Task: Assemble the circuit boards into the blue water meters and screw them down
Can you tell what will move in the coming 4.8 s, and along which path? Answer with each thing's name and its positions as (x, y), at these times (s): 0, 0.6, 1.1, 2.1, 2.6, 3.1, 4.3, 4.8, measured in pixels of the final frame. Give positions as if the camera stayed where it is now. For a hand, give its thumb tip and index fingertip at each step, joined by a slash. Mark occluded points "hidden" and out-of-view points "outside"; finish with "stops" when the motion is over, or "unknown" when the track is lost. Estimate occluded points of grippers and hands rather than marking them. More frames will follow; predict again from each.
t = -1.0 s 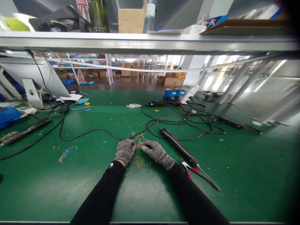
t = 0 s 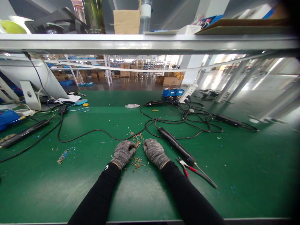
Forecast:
left hand: (134, 149)/(135, 146) (135, 149)/(135, 148) (136, 152)/(135, 153) (132, 148)/(132, 145) (135, 148)/(136, 146) (135, 150)/(135, 150) (134, 147)/(135, 145) (135, 151)/(135, 151)
right hand: (144, 145)/(144, 144) (143, 145)/(142, 147) (140, 149)/(138, 148) (141, 150)/(140, 151) (143, 147)/(140, 146) stops

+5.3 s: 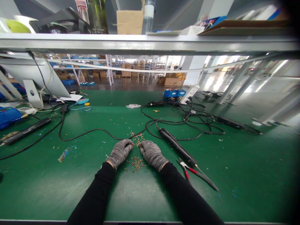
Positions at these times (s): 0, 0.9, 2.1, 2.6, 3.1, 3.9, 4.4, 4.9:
left hand: (131, 145)/(133, 145) (129, 144)/(130, 138) (134, 145)/(134, 146) (133, 141)/(133, 142) (129, 139)/(129, 140) (131, 143)/(131, 144) (137, 146)/(136, 145) (136, 148)/(135, 149)

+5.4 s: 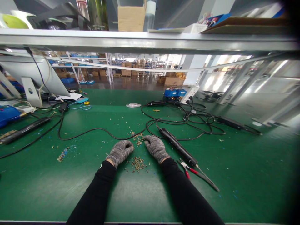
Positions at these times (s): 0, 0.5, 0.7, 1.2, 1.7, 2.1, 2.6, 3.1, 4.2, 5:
left hand: (133, 147)/(133, 148) (133, 147)/(133, 148) (133, 147)/(132, 147) (137, 148)/(136, 145) (140, 151)/(138, 152) (135, 147)/(135, 147) (134, 145)/(133, 145) (134, 146)/(133, 145) (139, 147)/(138, 148) (133, 144)/(134, 142)

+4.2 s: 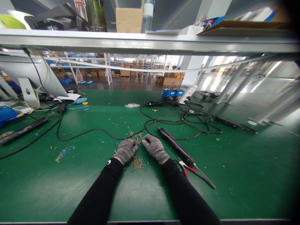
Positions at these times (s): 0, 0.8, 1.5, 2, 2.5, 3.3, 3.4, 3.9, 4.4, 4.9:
left hand: (137, 147)/(136, 148) (132, 144)/(133, 142) (134, 141)/(133, 141) (133, 144)/(133, 142) (137, 144)/(136, 142) (132, 144)/(133, 144) (132, 144)/(132, 144) (131, 143)/(131, 142) (131, 143)/(131, 142) (137, 145)/(136, 143)

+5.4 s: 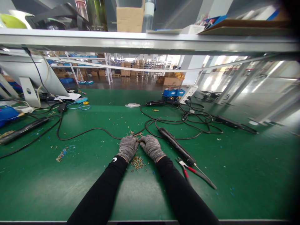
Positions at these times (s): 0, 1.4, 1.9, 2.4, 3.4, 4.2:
left hand: (138, 142)/(137, 142) (133, 143)/(132, 141) (134, 148)/(134, 150) (133, 151)/(137, 151) (129, 140)/(130, 140) (133, 145)/(133, 141)

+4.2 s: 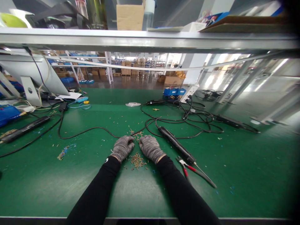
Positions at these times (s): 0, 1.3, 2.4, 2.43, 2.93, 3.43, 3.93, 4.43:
black power cable: (112, 134) (112, 134) (102, 126) (102, 126) (100, 128) (106, 136) (108, 138) (109, 137)
left hand: (133, 144)/(134, 140) (126, 140)/(125, 137) (116, 127)/(117, 127) (116, 127)/(116, 126) (114, 128)/(114, 128) (123, 133)/(123, 131) (127, 140)/(128, 137) (124, 136)/(124, 134)
right hand: (138, 144)/(140, 142) (146, 135)/(145, 136) (115, 120)/(115, 117) (114, 120)/(113, 117) (124, 129)/(120, 128) (134, 134)/(130, 135) (153, 130)/(150, 127) (148, 134)/(146, 128)

